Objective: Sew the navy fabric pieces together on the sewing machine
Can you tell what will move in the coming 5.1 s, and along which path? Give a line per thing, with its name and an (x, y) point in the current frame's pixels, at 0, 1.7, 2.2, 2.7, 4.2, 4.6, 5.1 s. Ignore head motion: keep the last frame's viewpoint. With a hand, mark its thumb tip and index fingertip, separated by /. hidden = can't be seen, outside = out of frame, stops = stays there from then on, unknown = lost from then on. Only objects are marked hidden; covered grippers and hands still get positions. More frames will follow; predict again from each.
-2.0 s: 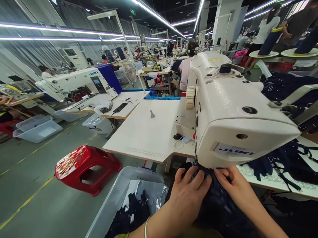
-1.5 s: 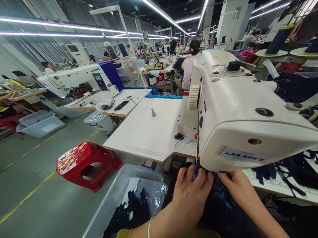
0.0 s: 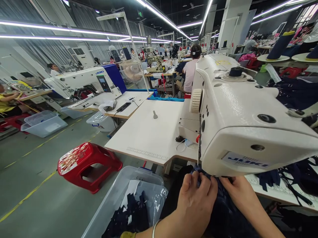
navy patterned garment: (223, 208) (224, 210) (223, 211) (221, 207) (239, 231) (216, 216) (220, 224)
thin navy strap: hidden hidden hidden hidden hidden (274, 168) (259, 177)
left hand: (209, 188)/(212, 177) (211, 198)/(215, 183) (212, 198)/(215, 182) (211, 198)/(213, 181) (234, 225)/(221, 224) (211, 186)/(212, 189) (222, 199)/(218, 189)

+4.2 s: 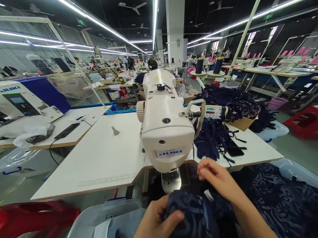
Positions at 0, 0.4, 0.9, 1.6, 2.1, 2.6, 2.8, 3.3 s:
navy patterned garment: (191, 213) (177, 211) (181, 216) (176, 214) (172, 214) (174, 214) (173, 217) (177, 214)
thin navy strap: hidden (214, 150) (204, 160) (184, 171) (183, 170) (185, 168) (185, 168) (179, 173)
left hand: (185, 210)/(182, 215) (170, 185)/(173, 187) (179, 193)/(177, 185) (175, 193)/(178, 188) (173, 194)/(176, 188) (176, 193)/(179, 186) (176, 194)/(181, 186) (178, 192)/(180, 183)
right hand: (202, 170)/(202, 172) (210, 146)/(214, 151) (201, 168)/(201, 169) (181, 172)/(180, 174) (178, 173)/(182, 175) (177, 172)/(180, 174) stops

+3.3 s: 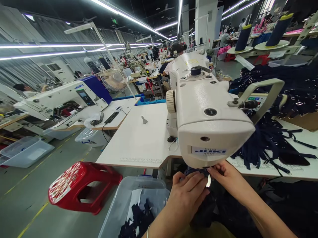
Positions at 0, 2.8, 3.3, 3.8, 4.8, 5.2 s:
navy patterned garment: (206, 210) (212, 199) (217, 197) (213, 195) (222, 209) (207, 209)
left hand: (208, 189)/(210, 180) (212, 194)/(205, 175) (213, 191)/(205, 172) (209, 187)/(203, 172) (222, 214)/(217, 200) (211, 204)/(206, 206)

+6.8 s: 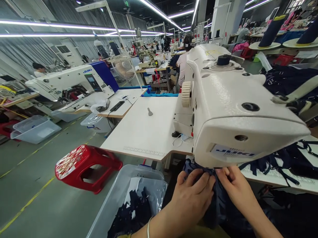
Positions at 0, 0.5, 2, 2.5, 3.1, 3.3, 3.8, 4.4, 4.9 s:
navy patterned garment: (219, 202) (220, 204) (238, 203) (208, 191) (210, 187) (210, 186) (208, 186) stops
left hand: (212, 192)/(215, 179) (213, 189)/(212, 174) (223, 212)/(215, 176) (192, 186)/(202, 175) (200, 187)/(209, 178) (198, 187)/(208, 177) (198, 185)/(207, 176) stops
right hand: (216, 169)/(217, 170) (214, 165)/(213, 165) (267, 189)/(271, 197) (211, 171)/(214, 169) (216, 171)/(211, 170) (214, 170)/(207, 169) (214, 170)/(209, 171) stops

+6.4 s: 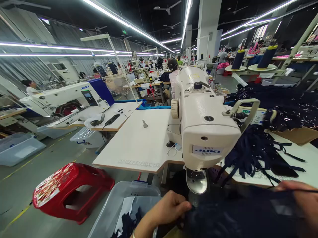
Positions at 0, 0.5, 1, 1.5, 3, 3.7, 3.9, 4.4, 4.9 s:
navy patterned garment: (238, 215) (228, 209) (208, 215) (202, 225) (202, 216) (212, 223) stops
thin navy strap: hidden (152, 194) (181, 190) (197, 191) (185, 198) (203, 207) (214, 204) (223, 215) (222, 210)
left hand: (190, 205)/(180, 216) (127, 195)/(124, 200) (176, 183)/(175, 187) (192, 197)/(197, 202) (190, 199)/(190, 197) (204, 216)/(205, 215) (204, 215)/(204, 214) (207, 213)/(207, 211) (207, 213)/(207, 212)

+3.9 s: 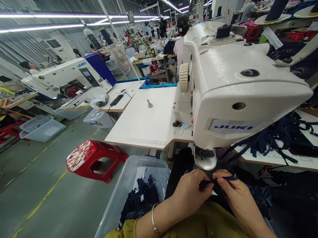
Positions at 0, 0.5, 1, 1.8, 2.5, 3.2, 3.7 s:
navy patterned garment: (219, 195) (219, 196) (219, 195) (214, 181) (219, 182) stops
thin navy strap: (221, 179) (231, 189) (230, 185) (208, 154) hidden hidden hidden
left hand: (210, 187)/(210, 186) (214, 187)/(214, 185) (214, 187)/(213, 186) (204, 174)/(212, 167) (211, 170)/(209, 156) (211, 169)/(210, 153) (211, 169)/(208, 153)
right hand: (216, 179)/(213, 175) (220, 185)/(221, 190) (219, 182)/(220, 186) (212, 152)/(211, 148) (211, 142)/(206, 143) (207, 141)/(206, 145) (207, 145)/(207, 148)

